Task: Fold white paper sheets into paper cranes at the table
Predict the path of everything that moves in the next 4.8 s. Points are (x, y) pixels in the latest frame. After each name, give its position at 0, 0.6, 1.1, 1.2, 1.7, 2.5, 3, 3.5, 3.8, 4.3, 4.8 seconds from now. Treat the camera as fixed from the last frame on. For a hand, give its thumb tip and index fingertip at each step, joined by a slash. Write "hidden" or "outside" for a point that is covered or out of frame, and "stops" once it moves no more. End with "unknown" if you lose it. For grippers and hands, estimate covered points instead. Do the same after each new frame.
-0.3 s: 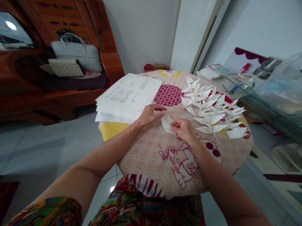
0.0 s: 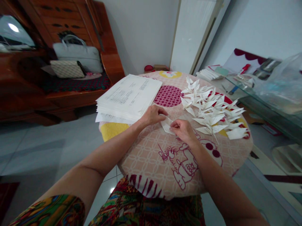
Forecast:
left hand: (163, 118)/(166, 116) (165, 121)/(168, 117) (160, 119)/(163, 118) (160, 119)/(164, 118) (161, 118)/(164, 117) (160, 119)/(163, 115) (158, 117)/(162, 113) (160, 116)/(161, 113) (160, 116)/(162, 113) (158, 114)/(162, 113) (156, 119)/(160, 118)

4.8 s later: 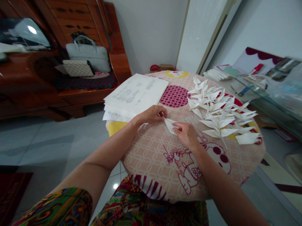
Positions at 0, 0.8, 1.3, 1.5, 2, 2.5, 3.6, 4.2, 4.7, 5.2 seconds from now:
left hand: (162, 119)/(165, 118) (166, 120)/(169, 122) (166, 117)/(165, 119) (164, 117)/(163, 120) (165, 118)/(163, 119) (161, 116)/(164, 117) (168, 122)/(172, 122) (166, 124)/(176, 123) (165, 122)/(172, 123) (165, 121)/(166, 124)
right hand: (174, 128)/(171, 125) (174, 128)/(172, 125) (176, 128)/(173, 125) (176, 127)/(173, 125) (175, 129)/(171, 125) (175, 131)/(170, 127) (177, 131)/(176, 125) (177, 131)/(175, 128) (176, 131)/(177, 128) (184, 135)/(184, 138)

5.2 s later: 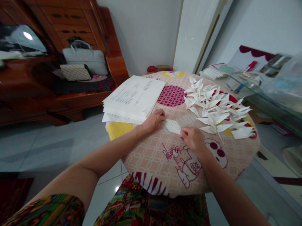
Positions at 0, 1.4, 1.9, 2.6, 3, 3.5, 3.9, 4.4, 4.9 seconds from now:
partly folded white paper crane: (173, 126) (175, 127) (173, 125) (176, 119) (173, 125) (176, 127) stops
left hand: (163, 120)/(164, 123) (163, 136)/(170, 126) (163, 127)/(167, 120) (167, 115)/(166, 118) (162, 119)/(164, 117) (170, 126)/(173, 125) (170, 126)/(173, 127) (168, 126)/(171, 126) (169, 126)/(171, 125)
right hand: (182, 132)/(182, 136) (180, 141)/(178, 135) (182, 137)/(181, 136) (186, 122)/(184, 125) (184, 128)/(181, 127) (185, 128)/(183, 129) (185, 129)/(183, 129) (183, 127)/(182, 129) (182, 127)/(182, 129)

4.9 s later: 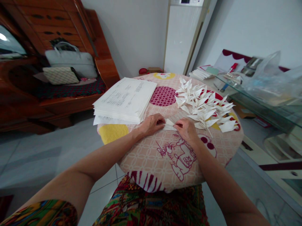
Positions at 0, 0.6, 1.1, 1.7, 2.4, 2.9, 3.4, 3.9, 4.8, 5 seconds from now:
left hand: (162, 125)/(164, 124) (164, 127)/(165, 124) (164, 127)/(166, 124) (163, 127)/(171, 122) (163, 127)/(171, 123) (165, 128)/(171, 123) (165, 128)/(171, 123) (165, 128)/(171, 123) (175, 126)/(171, 121) (173, 124)/(171, 122)
right hand: (175, 125)/(175, 127) (172, 126)/(174, 125) (174, 124)/(174, 125) (178, 126)/(178, 124) (178, 125)/(179, 125) (177, 127)/(175, 127) (177, 127)/(175, 129) (177, 126)/(173, 128) (175, 128)/(170, 132) (174, 129)/(170, 133)

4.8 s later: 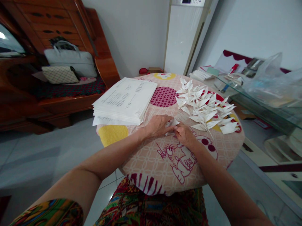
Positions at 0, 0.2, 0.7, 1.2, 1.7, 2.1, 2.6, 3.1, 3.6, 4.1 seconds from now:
partly folded white paper crane: (173, 126) (173, 125) (170, 123) (170, 123) (169, 121) (169, 123) (169, 126) (167, 124) stops
left hand: (176, 127)/(172, 122) (174, 125)/(172, 124) (165, 120)/(164, 122) (167, 118)/(163, 122) (168, 115)/(164, 120) (168, 116)/(166, 120) (172, 117)/(168, 119) (172, 114)/(168, 117) (171, 113)/(168, 116) (166, 113)/(162, 115)
right hand: (175, 130)/(170, 133) (175, 130)/(170, 134) (174, 130)/(166, 131) (173, 129)/(165, 131) (172, 127)/(167, 129) (164, 133)/(166, 134) (165, 133)/(166, 132) (166, 130)/(169, 134) (165, 129)/(169, 134) (168, 126)/(168, 130)

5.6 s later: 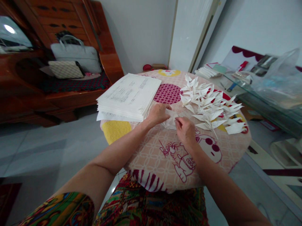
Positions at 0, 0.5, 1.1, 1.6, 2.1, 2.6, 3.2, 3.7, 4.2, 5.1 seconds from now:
left hand: (167, 116)/(171, 111) (165, 116)/(163, 115) (166, 115)/(166, 115) (164, 115)/(163, 113) (164, 114)/(164, 109) (170, 112)/(170, 112) (166, 119)/(163, 120) (166, 125)/(167, 126) unknown
right hand: (176, 121)/(173, 119) (173, 119)/(172, 120) (173, 117)/(173, 120) (173, 117)/(172, 118) (173, 122)/(171, 124) (173, 126)/(172, 130) (175, 127)/(171, 127) (176, 128)/(174, 130) (173, 125)/(170, 116) (174, 122)/(173, 121)

